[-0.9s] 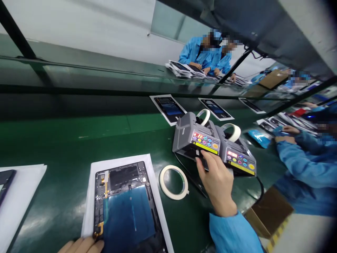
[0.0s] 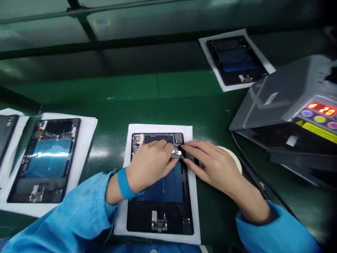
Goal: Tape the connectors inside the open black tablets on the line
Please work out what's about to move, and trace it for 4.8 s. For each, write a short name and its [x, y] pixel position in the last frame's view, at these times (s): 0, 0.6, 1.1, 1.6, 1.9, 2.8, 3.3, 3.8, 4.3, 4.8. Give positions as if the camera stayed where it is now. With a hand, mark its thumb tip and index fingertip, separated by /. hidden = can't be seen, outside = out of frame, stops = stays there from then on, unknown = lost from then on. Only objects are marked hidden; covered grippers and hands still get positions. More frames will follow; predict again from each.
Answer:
left hand: [175, 159]/[169, 156] [179, 151]/[175, 154] [175, 150]/[174, 153] [176, 150]/[174, 153] [174, 151]/[174, 153] [175, 152]/[173, 154] [175, 154]/[173, 154] [175, 153]/[173, 153] [173, 149]/[172, 151] [174, 149]/[173, 152]
right hand: [187, 158]/[183, 147] [187, 159]/[183, 147] [186, 160]/[182, 148] [183, 161]/[180, 147] [184, 163]/[180, 149] [183, 164]/[181, 151] [182, 167]/[181, 153] [186, 155]/[183, 150] [273, 154]/[290, 142] [236, 156]/[232, 150]

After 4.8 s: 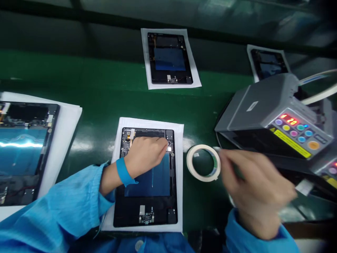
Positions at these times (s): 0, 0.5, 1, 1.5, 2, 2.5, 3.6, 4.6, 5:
open black tablet on white sheet: [147, 177] [147, 177] [147, 177] [147, 177] [147, 177] [102, 173] outside stops
open black tablet on white sheet: [170, 58] [170, 58] [170, 58] [170, 58] [170, 58] [170, 58] [112, 87] [141, 154] [153, 182]
wide piece of white tape: hidden hidden hidden hidden hidden hidden hidden [301, 178] [217, 159]
left hand: [164, 146]/[162, 148] [164, 147]/[161, 152] [164, 147]/[161, 151] [165, 150]/[162, 150] [94, 187]/[103, 167] [46, 177]/[59, 175] [117, 213]/[119, 207] unknown
right hand: [219, 154]/[217, 150] [173, 146]/[172, 143] [173, 146]/[171, 143] [173, 151]/[169, 147] [180, 158]/[168, 148] [174, 168]/[167, 154] [134, 118]/[134, 120] [299, 187]/[307, 182] unknown

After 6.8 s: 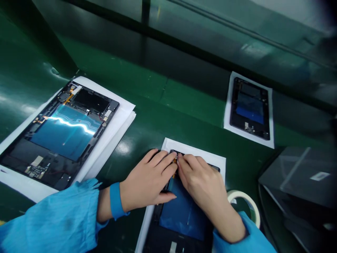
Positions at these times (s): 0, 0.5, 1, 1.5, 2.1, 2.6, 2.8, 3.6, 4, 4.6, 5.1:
narrow piece of white tape: outside outside [336, 218] [235, 194] [226, 200] [225, 199] [224, 199] [219, 195] [214, 195] [224, 185] [222, 174]
left hand: [175, 195]/[176, 165] [177, 186]/[182, 158] [180, 188]/[181, 158] [175, 186]/[181, 159] [216, 191]/[209, 185] [218, 184]/[212, 184] [217, 183]/[211, 184] [214, 182]/[206, 182] [211, 184]/[206, 181] [209, 181]/[204, 181] [212, 179]/[205, 178]
right hand: [182, 165]/[180, 158] [216, 196]/[215, 184] [329, 226]/outside [243, 201]/[234, 194] [229, 198]/[222, 181] [227, 198]/[221, 181] [225, 197]/[220, 180] [222, 194]/[218, 182] [218, 194]/[216, 183] [228, 189]/[230, 180] [226, 181]/[226, 175]

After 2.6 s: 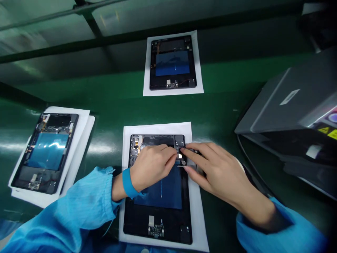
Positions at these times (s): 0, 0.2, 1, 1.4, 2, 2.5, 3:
narrow piece of white tape: [181, 167] [179, 166] [174, 165] [168, 167] [170, 155] [173, 144] [172, 143]
right hand: [187, 165]/[183, 151] [186, 165]/[182, 151] [184, 164]/[181, 153] [182, 165]/[179, 154] [186, 156]/[184, 147] [184, 150]/[183, 144] [183, 150]/[182, 144]

